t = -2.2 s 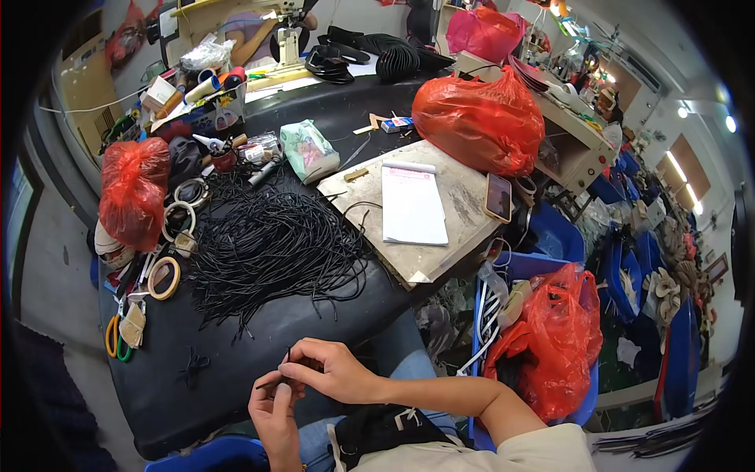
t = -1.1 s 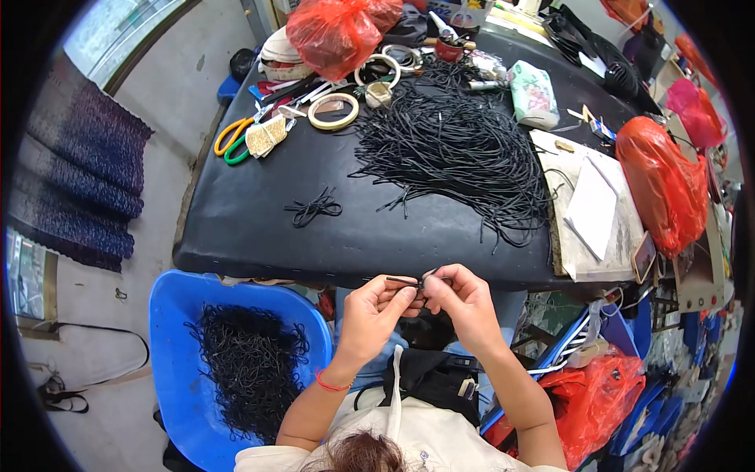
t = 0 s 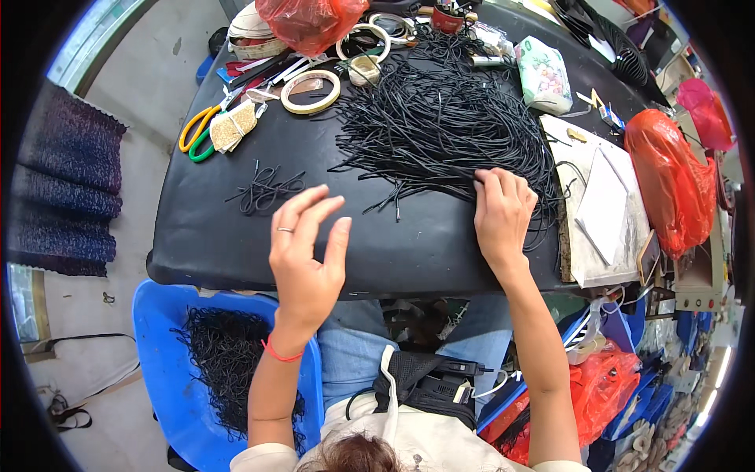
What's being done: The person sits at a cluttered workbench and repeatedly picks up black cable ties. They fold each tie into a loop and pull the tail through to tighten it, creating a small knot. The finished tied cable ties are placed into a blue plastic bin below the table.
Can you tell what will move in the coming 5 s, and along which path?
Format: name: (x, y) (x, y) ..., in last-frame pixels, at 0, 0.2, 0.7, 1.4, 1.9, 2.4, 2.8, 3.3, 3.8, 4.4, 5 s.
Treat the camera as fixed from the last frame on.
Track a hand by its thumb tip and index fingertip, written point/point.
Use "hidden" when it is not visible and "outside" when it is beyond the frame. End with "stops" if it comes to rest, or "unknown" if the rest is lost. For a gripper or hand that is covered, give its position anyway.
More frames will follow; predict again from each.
black cord tie: hidden (454, 192) (420, 248) (364, 267) (388, 263) (405, 263) (406, 269) (395, 290) (416, 290) (425, 290) (430, 294)
left hand: (336, 220)/(330, 200) (370, 242)/(371, 224) (387, 282)/(392, 275) (353, 246)/(363, 251) (383, 275)/(390, 280) (394, 277)/(404, 261) (396, 275)/(398, 261) (406, 290)/(405, 273) (418, 302)/(418, 300) (422, 300)/(428, 283) (427, 303)/(434, 299)
right hand: (477, 184)/(478, 176) (473, 201)/(467, 191) (442, 248)/(441, 234) (422, 270)/(419, 254) (432, 285)/(422, 266) (421, 286)/(416, 276) (414, 289)/(412, 283) (410, 278)/(411, 273) (427, 261)/(427, 270) (438, 262)/(424, 271) (434, 273)/(431, 282)

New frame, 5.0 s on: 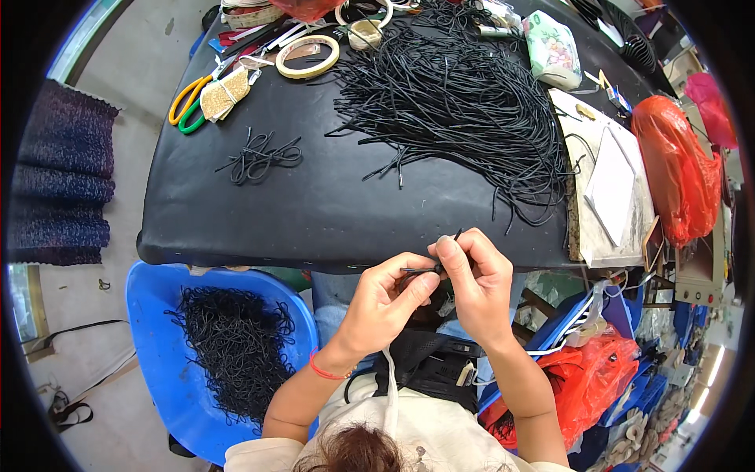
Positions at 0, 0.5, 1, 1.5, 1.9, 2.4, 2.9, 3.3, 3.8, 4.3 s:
black cord tie: (436, 267) (427, 255) (423, 258) (425, 265) (432, 270) (433, 254) (416, 245) (423, 252) (430, 269) hidden
left hand: (433, 277)/(440, 273) (416, 267)/(424, 262) (411, 253)/(419, 257) (427, 270)/(442, 266) (429, 272)/(444, 271) (426, 263)/(427, 252) (404, 250)/(414, 248) (408, 258)/(414, 255) (420, 280)/(424, 277) (261, 168)/(240, 152)
right hand: (441, 244)/(438, 254) (437, 257)/(432, 251) (442, 271)/(429, 264) (437, 251)/(425, 245) (451, 227)/(434, 246) (444, 264)/(439, 255) (434, 260)/(426, 244) (465, 232)/(431, 243) (437, 249)/(433, 261) (458, 157)/(458, 151)

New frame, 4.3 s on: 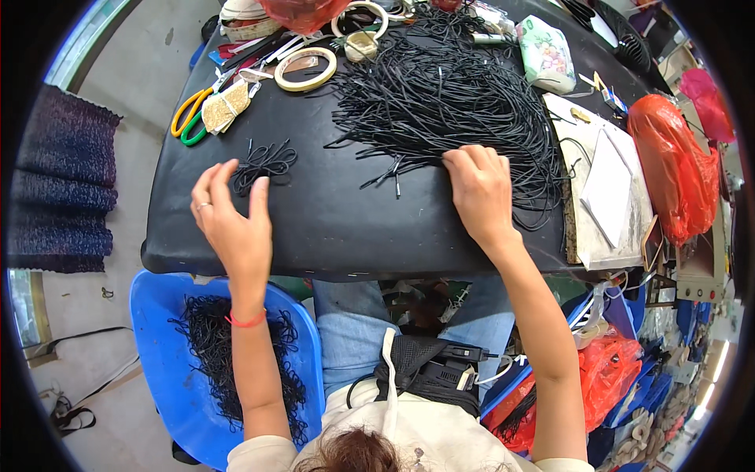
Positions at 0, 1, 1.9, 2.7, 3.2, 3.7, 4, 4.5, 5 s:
black cord tie: hidden (390, 225) (400, 250) (406, 253) (405, 260) (427, 277) (418, 275) (432, 278) (422, 259)
left hand: (262, 179)/(241, 164) (394, 236)/(409, 228) (392, 253)/(400, 247) (395, 263)/(397, 243) (401, 271)/(387, 242) (421, 289)/(411, 250) (419, 287)/(417, 270) (423, 296)/(429, 284) (415, 265)/(421, 266)
right hand: (454, 165)/(454, 159) (424, 246)/(410, 224) (443, 259)/(436, 244) (410, 282)/(405, 271) (411, 261)/(416, 263) (432, 238)/(429, 246) (422, 251)/(429, 272) (438, 239)/(444, 266) (432, 258)/(427, 258)

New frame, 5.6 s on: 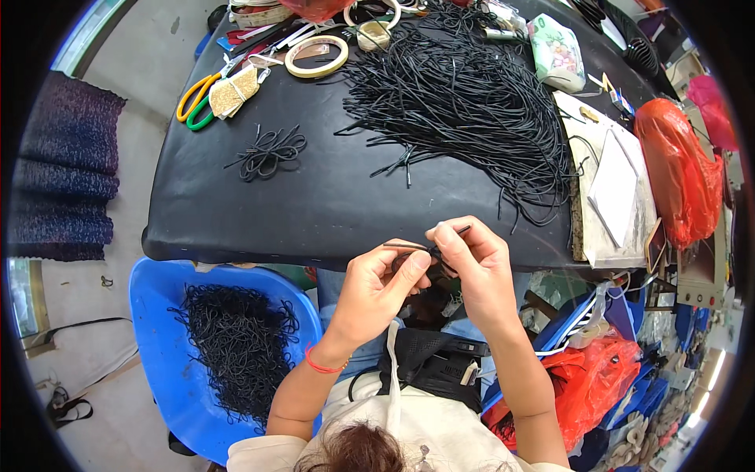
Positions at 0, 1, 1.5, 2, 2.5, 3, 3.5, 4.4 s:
black cord tie: hidden (444, 165) (451, 191) (391, 208) (403, 224) (415, 238) (408, 237) (424, 282)
left hand: (424, 254)/(433, 256) (347, 191)/(342, 170) (400, 243)/(405, 241) (379, 219)/(389, 213) (396, 229)/(406, 225) (402, 256)/(414, 247) (396, 243)/(404, 229) (411, 283)/(403, 233)
right hand: (443, 232)/(432, 234) (459, 183)/(454, 170) (461, 196)/(463, 184) (415, 233)/(409, 215) (422, 236)/(419, 222) (435, 230)/(433, 220) (418, 266)/(404, 253) (432, 223)/(425, 224)

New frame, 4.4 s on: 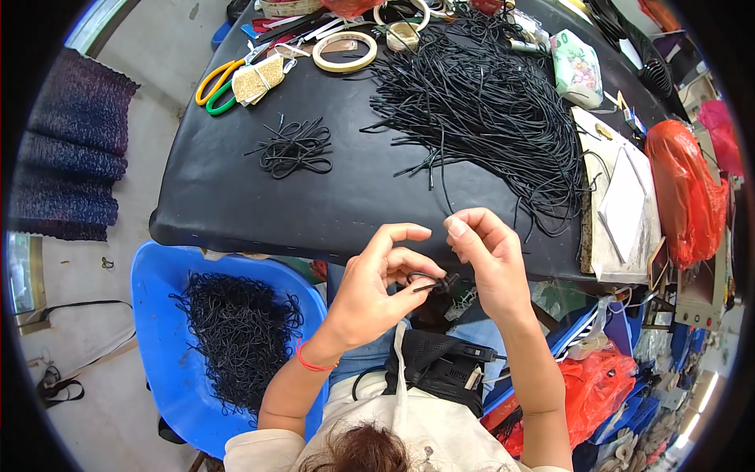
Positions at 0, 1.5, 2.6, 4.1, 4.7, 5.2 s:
black cord tie: (441, 283) (445, 269) (446, 245) (449, 267) (453, 254) hidden
black cord tie: (451, 209) (451, 209) (451, 209) (451, 209) (451, 209) (444, 158)
left hand: (428, 284)/(423, 234) (443, 281)/(449, 273) (439, 244)/(439, 250) (448, 267)/(458, 271) (448, 265)/(454, 255) (319, 149)/(297, 115)
right hand: (454, 226)/(445, 226) (456, 238)/(461, 264) (454, 261)/(448, 250) (467, 219)/(448, 244) (464, 247)/(459, 254) (447, 170)/(453, 155)

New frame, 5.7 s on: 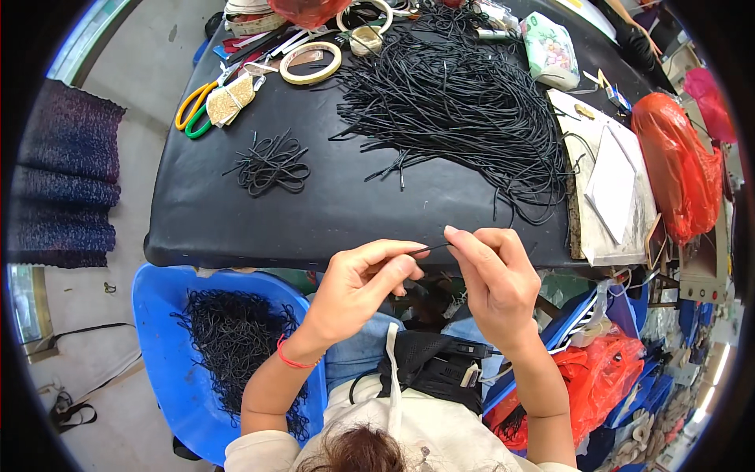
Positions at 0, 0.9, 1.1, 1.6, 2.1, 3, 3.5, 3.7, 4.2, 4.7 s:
black cord tie: (438, 247) (363, 228) (396, 240) (411, 271) (410, 250) (406, 250) (408, 281) (424, 286) (409, 288) (422, 291)
left hand: (409, 264)/(420, 250) (368, 227)/(384, 217) (394, 247)/(408, 244) (403, 271)/(405, 267) (401, 262)/(414, 242) (408, 264)/(402, 251) (418, 292)/(417, 274) (423, 302)/(421, 285) (419, 299)/(418, 288) (425, 305)/(430, 297)
right hand: (461, 249)/(459, 227) (426, 251)/(423, 232) (430, 248)/(428, 234) (442, 255)/(434, 241) (427, 262)/(424, 253) (414, 261)/(427, 258) (419, 258)/(417, 259) (431, 245)/(430, 252) (420, 264)/(425, 284) (426, 259)/(431, 286)

